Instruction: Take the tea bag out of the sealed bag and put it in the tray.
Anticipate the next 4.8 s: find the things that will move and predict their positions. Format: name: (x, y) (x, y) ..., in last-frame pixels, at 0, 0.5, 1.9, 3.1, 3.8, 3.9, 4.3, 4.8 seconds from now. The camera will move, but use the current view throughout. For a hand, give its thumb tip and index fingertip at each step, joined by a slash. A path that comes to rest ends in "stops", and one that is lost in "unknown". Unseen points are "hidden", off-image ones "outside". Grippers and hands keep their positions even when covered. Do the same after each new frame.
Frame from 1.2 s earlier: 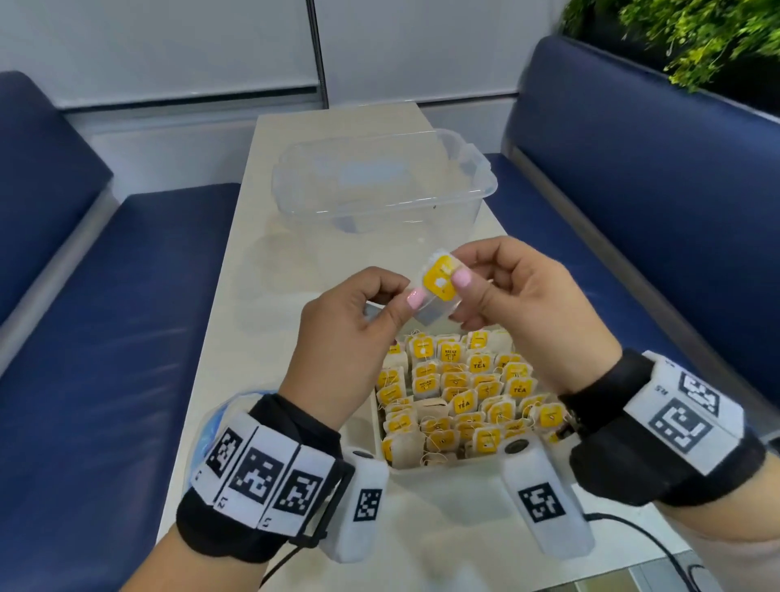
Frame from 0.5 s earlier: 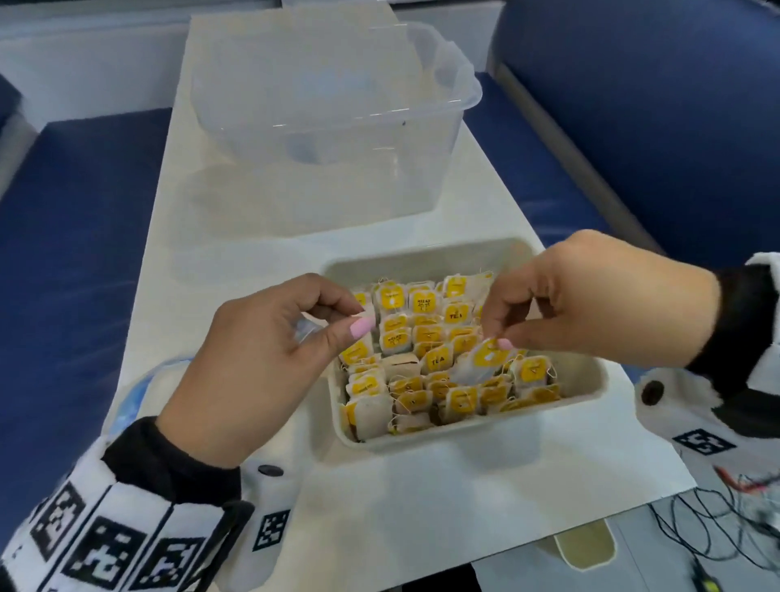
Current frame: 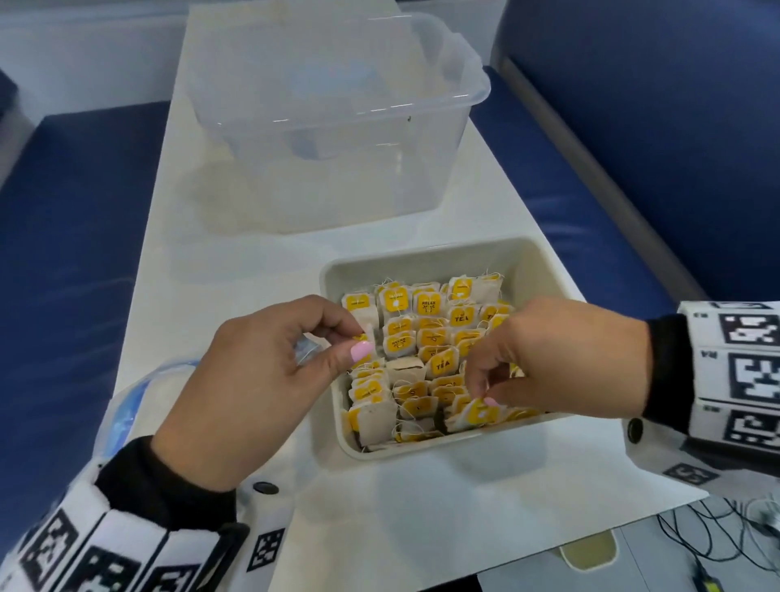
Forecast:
tea bag with yellow tag: (474, 414) (425, 410) hidden hidden hidden hidden hidden hidden
tea bag with yellow tag: (310, 349) (275, 373) (302, 331) (366, 402) (372, 426) (374, 428) hidden hidden
clear zip bag with blue seal: (149, 409) (149, 409) (149, 409) (149, 409) (149, 409) (149, 409) (149, 409) (198, 425)
left hand: (374, 347)/(368, 340) (345, 361)/(340, 358) (324, 310)/(263, 260) (354, 363)/(333, 282) (325, 367)/(295, 300) (323, 368)/(292, 301) (191, 350)/(194, 311) (113, 408)/(138, 360)
right hand: (467, 384)/(454, 387) (413, 377)/(404, 385) (302, 283)/(320, 283) (370, 382)/(363, 378) (372, 400)/(368, 406) (372, 408)/(372, 408) (359, 350)/(370, 349) (244, 391)/(250, 398)

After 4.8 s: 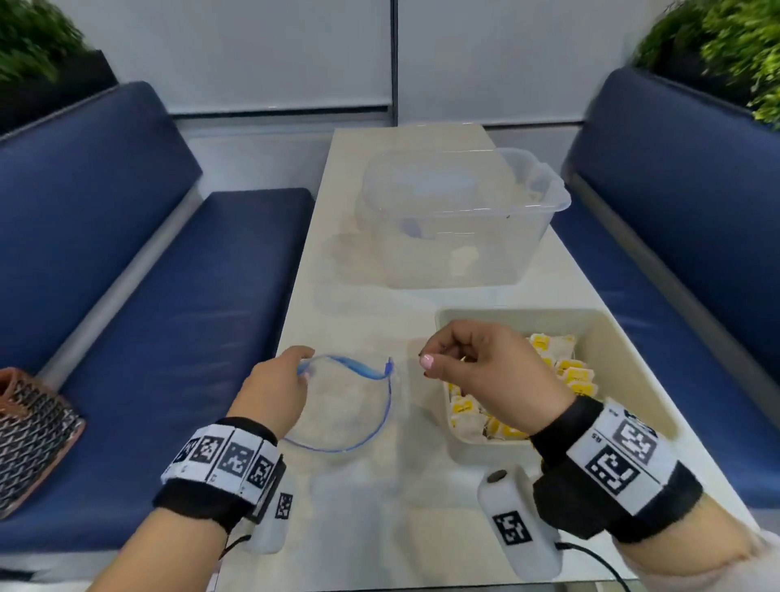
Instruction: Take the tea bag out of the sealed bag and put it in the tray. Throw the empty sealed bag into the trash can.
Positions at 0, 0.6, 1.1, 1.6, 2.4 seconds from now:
clear zip bag with blue seal: (341, 403) (329, 340) (336, 342) (369, 326) (477, 301)
left hand: (297, 376)/(311, 350) (305, 373)/(319, 348) (348, 332)/(346, 284) (346, 303)/(360, 315) (403, 271)/(454, 287)
right hand: (418, 357)/(422, 361) (338, 332)/(344, 328) (377, 324)/(362, 315) (417, 298)/(409, 263) (509, 299)/(530, 290)

